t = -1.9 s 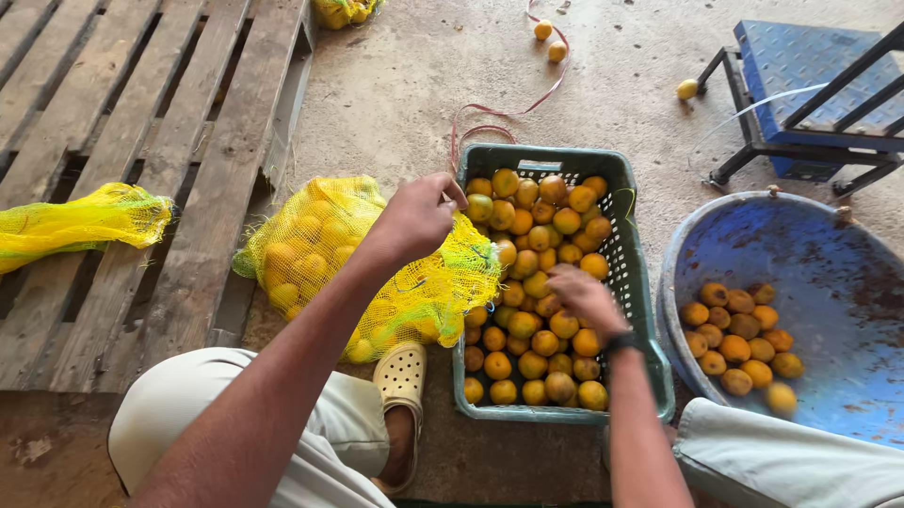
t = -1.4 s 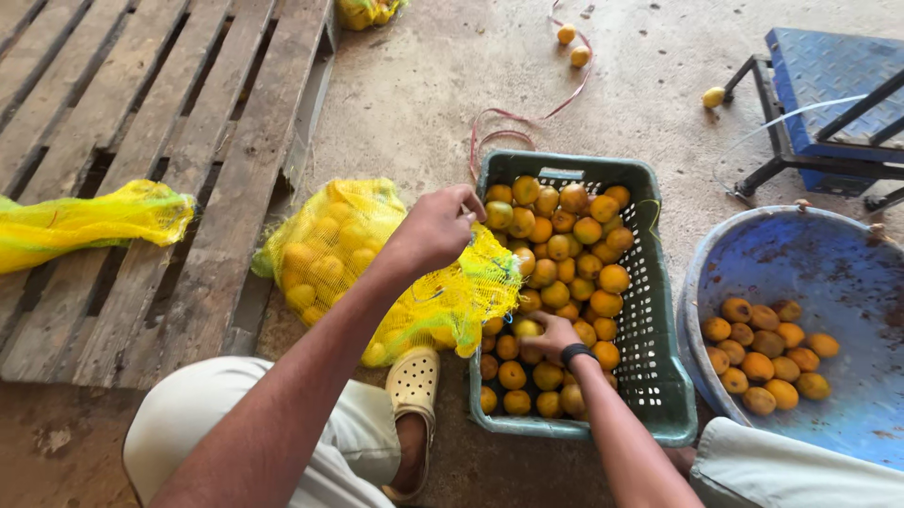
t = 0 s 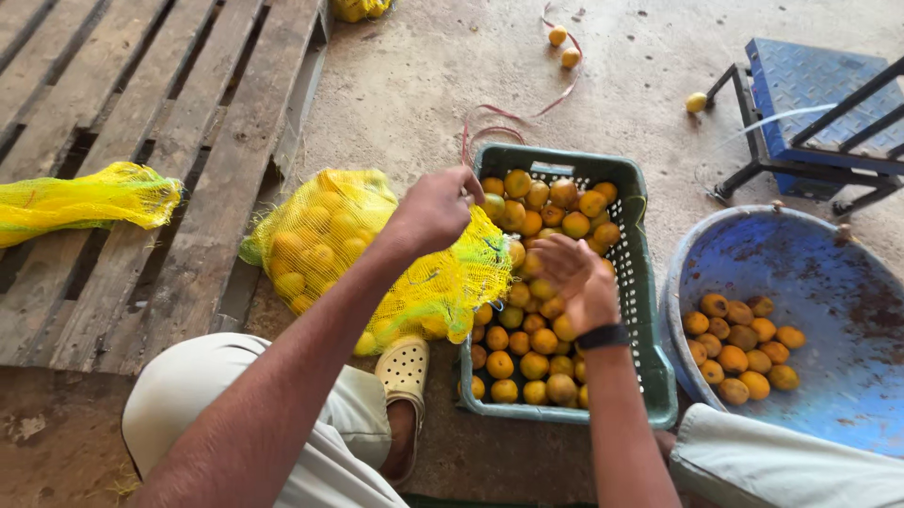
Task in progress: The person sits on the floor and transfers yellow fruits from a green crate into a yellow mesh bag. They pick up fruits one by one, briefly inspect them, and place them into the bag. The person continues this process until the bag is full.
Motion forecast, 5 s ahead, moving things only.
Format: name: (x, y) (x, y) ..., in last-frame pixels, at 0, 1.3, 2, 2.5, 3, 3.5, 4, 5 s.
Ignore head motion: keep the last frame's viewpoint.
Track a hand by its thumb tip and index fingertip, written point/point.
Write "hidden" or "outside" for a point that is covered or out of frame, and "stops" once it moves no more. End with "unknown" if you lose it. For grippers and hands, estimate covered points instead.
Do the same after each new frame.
yellow mesh bag of fruit: (367, 261) (372, 264) (376, 261) (378, 259) (382, 243) (372, 257) (361, 265) (379, 254)
greenish-yellow citrus fruit: (542, 286) (542, 286) (542, 286) (542, 286) (545, 281) (602, 281) (493, 285) hidden
left hand: (469, 198)/(476, 199) (466, 202)/(470, 202) (469, 206)/(470, 204) (457, 210)/(464, 200) (446, 207)/(453, 198) (449, 221)/(441, 208) (450, 219)/(441, 215) (441, 202)/(436, 200)
right hand: (587, 244)/(552, 239) (597, 252)/(567, 222) (599, 255)/(591, 253) (585, 261)/(577, 260) (534, 292)/(560, 269) (624, 278)/(606, 253) (487, 274)/(475, 263) (560, 331)/(569, 309)

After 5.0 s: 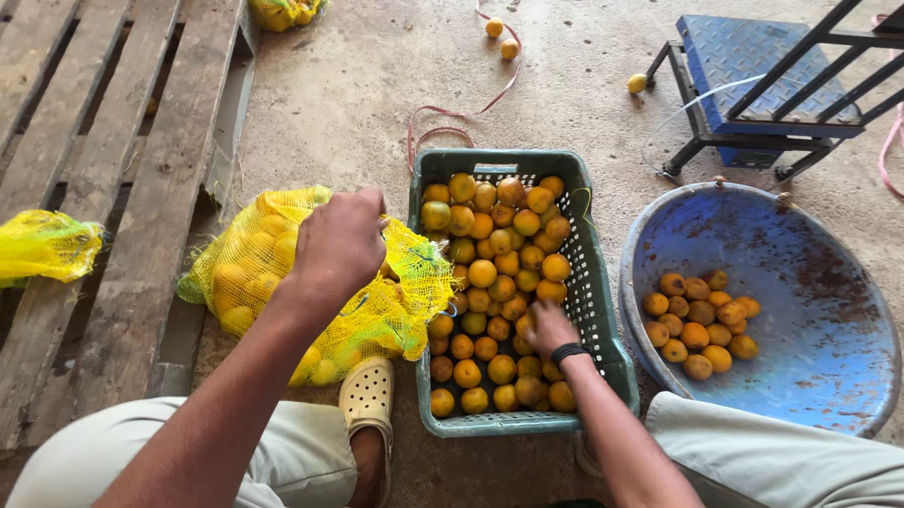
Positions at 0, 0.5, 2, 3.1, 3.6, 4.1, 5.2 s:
yellow mesh bag of fruit: (314, 285) (309, 283) (296, 291) (302, 293) (312, 277) (318, 278) (307, 293)
yellow citrus fruit: (527, 326) (480, 321) (432, 295) hidden hidden hidden hidden
orange citrus fruit: (557, 267) (557, 267) (557, 267) (557, 267) (552, 264) (538, 249) (484, 279)
left hand: (377, 222)/(373, 220) (383, 225)/(375, 220) (380, 238)/(375, 226) (350, 217)/(353, 210) (367, 219)/(365, 209) (369, 225)/(371, 217) (370, 237)/(373, 225)
right hand: (526, 331)/(533, 307) (487, 314)/(477, 304) (409, 301)/(428, 268) (525, 271)/(513, 268) (542, 277)/(565, 260) (534, 270)/(554, 240) (475, 291)/(491, 251)

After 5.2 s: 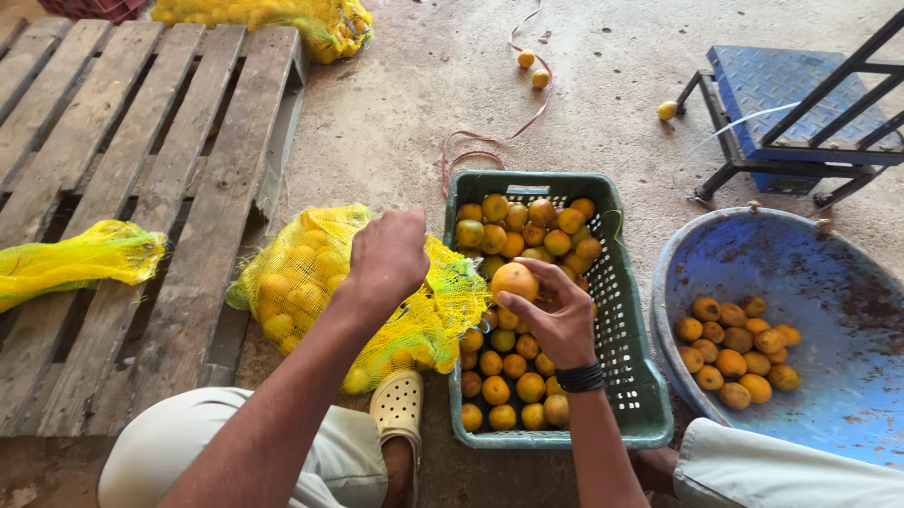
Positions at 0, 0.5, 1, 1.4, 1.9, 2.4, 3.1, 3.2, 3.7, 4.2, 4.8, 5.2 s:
yellow mesh bag of fruit: (353, 296) (351, 294) (351, 294) (350, 291) (355, 291) (272, 180) (369, 284) (372, 287) (361, 295) (359, 289) (365, 276) (365, 276)
orange citrus fruit: (514, 284) (482, 294) (473, 299) hidden hidden hidden hidden hidden hidden hidden hidden hidden
yellow citrus fruit: hidden hidden hidden hidden hidden hidden hidden hidden hidden hidden (524, 292) (527, 310)
left hand: (410, 247)/(412, 236) (412, 246)/(413, 233) (414, 246)/(416, 233) (423, 241)/(424, 234) (367, 181)/(373, 183) (81, 45)/(102, 41) (421, 248)/(409, 225) (413, 245)/(409, 233) (418, 253)/(413, 245) (435, 256)/(433, 248) (430, 247)/(427, 238) (428, 246)/(424, 239)
right hand: (505, 296)/(521, 260) (506, 298)/(487, 263) (480, 304)/(490, 270) (489, 292)/(478, 270) (441, 273)/(444, 274) (388, 27)/(381, 16) (536, 245)/(527, 228) (526, 262)/(533, 241) (373, 392)/(398, 387) (521, 292)/(529, 282) (528, 297)/(536, 281) (546, 309)/(531, 282)

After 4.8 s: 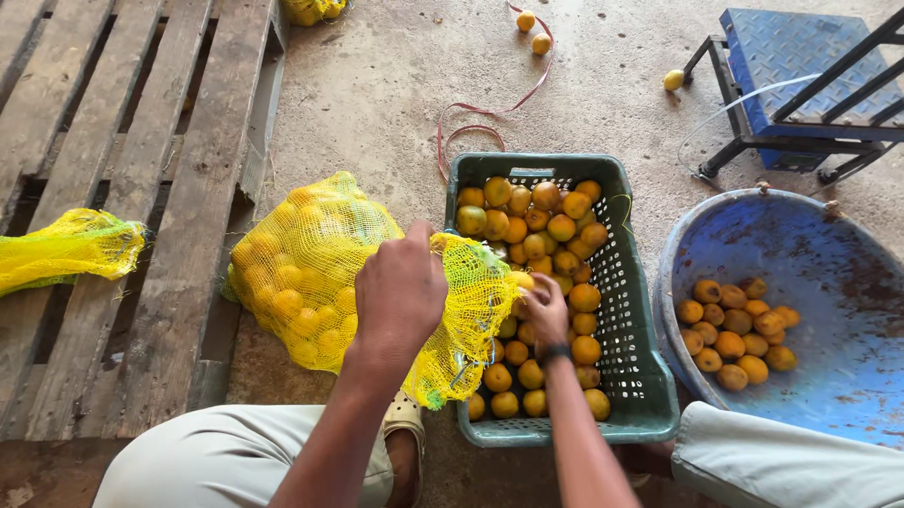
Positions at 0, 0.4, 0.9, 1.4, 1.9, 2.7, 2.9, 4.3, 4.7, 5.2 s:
yellow mesh bag of fruit: (360, 286) (359, 287) (351, 296) (350, 289) (356, 262) (348, 284) (343, 286) (352, 270) (360, 253) (353, 261)
yellow citrus fruit: (520, 284) (529, 312) (501, 337) hidden hidden hidden hidden hidden hidden hidden
dull yellow-orange citrus fruit: hidden hidden hidden hidden (527, 287) (514, 300) (498, 309) hidden hidden hidden
orange citrus fruit with brown patch: hidden hidden hidden hidden hidden hidden hidden hidden (495, 275) (509, 260)
left hand: (431, 254)/(427, 243) (428, 252)/(424, 243) (426, 245)/(421, 241) (411, 236)/(409, 227) (412, 229)/(411, 223) (418, 237)/(416, 234) (421, 238)/(419, 235) (362, 203)/(357, 196) (342, 199)/(336, 182) (358, 201)/(353, 185)
right hand: (524, 290)/(533, 272) (550, 312)/(532, 281) (507, 328)/(490, 308) (556, 311)/(550, 306) (520, 297)/(532, 270) (515, 298)/(500, 276) (497, 308)/(483, 282) (525, 279)/(523, 280) (486, 286)/(501, 268) (507, 278)/(524, 248)

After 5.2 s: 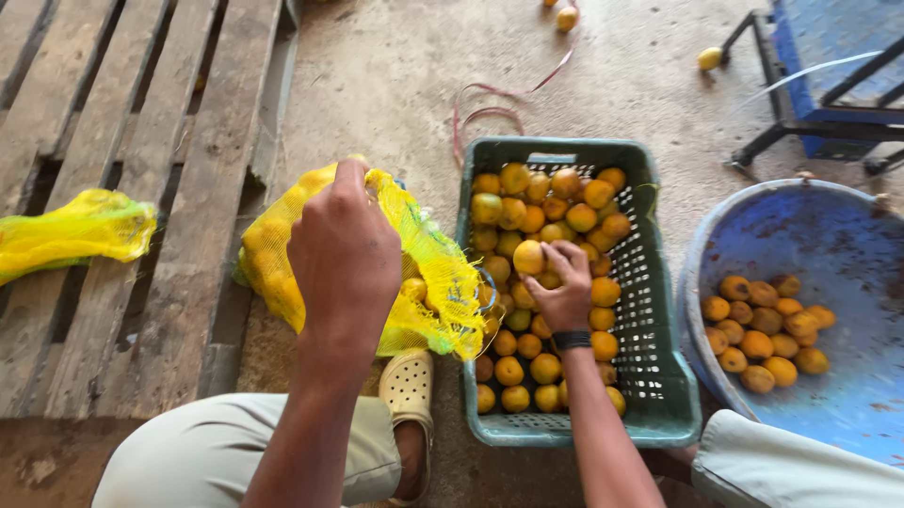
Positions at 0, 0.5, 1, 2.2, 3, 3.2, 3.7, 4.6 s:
yellow mesh bag of fruit: (362, 261) (374, 278) (363, 283) (364, 263) (366, 279) (370, 288) (359, 283) (361, 272)
orange citrus fruit with brown patch: (530, 257) (596, 258) (604, 269) hidden hidden hidden hidden hidden
pale brownish citrus fruit: hidden hidden hidden hidden (559, 282) (672, 266) (800, 362) (800, 362)
left hand: (368, 198)/(362, 180) (379, 207)/(375, 189) (387, 204)/(386, 190) (376, 213)/(373, 198) (390, 216)/(389, 210) (389, 219)/(387, 212) (388, 219)/(384, 211) (374, 222)/(368, 217)
right hand: (527, 276)/(545, 245) (583, 279)/(623, 228) (613, 273)/(620, 244) (471, 363)/(475, 354) (551, 293)/(573, 269) (681, 274)/(670, 264) (501, 295)/(503, 281) (559, 288)/(528, 271)

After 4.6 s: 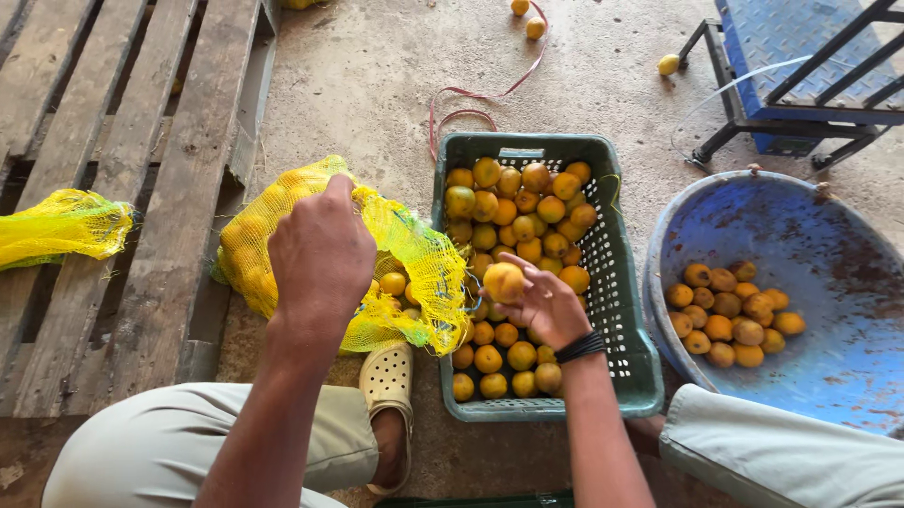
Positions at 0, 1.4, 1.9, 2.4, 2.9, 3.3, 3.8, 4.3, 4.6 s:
yellow-orange citrus fruit: (503, 282) (500, 274) (439, 306) hidden hidden hidden hidden hidden hidden
yellow citrus fruit: hidden hidden hidden hidden (500, 281) (524, 252) (525, 271) (439, 282) hidden
left hand: (353, 206)/(347, 202) (362, 213)/(358, 202) (371, 214)/(368, 198) (363, 215)/(363, 208) (370, 218)/(370, 216) (377, 223)/(376, 218) (388, 229)/(387, 222) (390, 233)/(387, 223) (382, 228)/(382, 219)
right hand: (531, 271)/(502, 257) (517, 261)/(500, 270) (456, 295)/(443, 288) (530, 261)/(524, 256) (493, 288)/(506, 266) (550, 249)/(528, 240) (536, 262)/(518, 250) (420, 283)/(426, 266) (500, 261)/(492, 258)

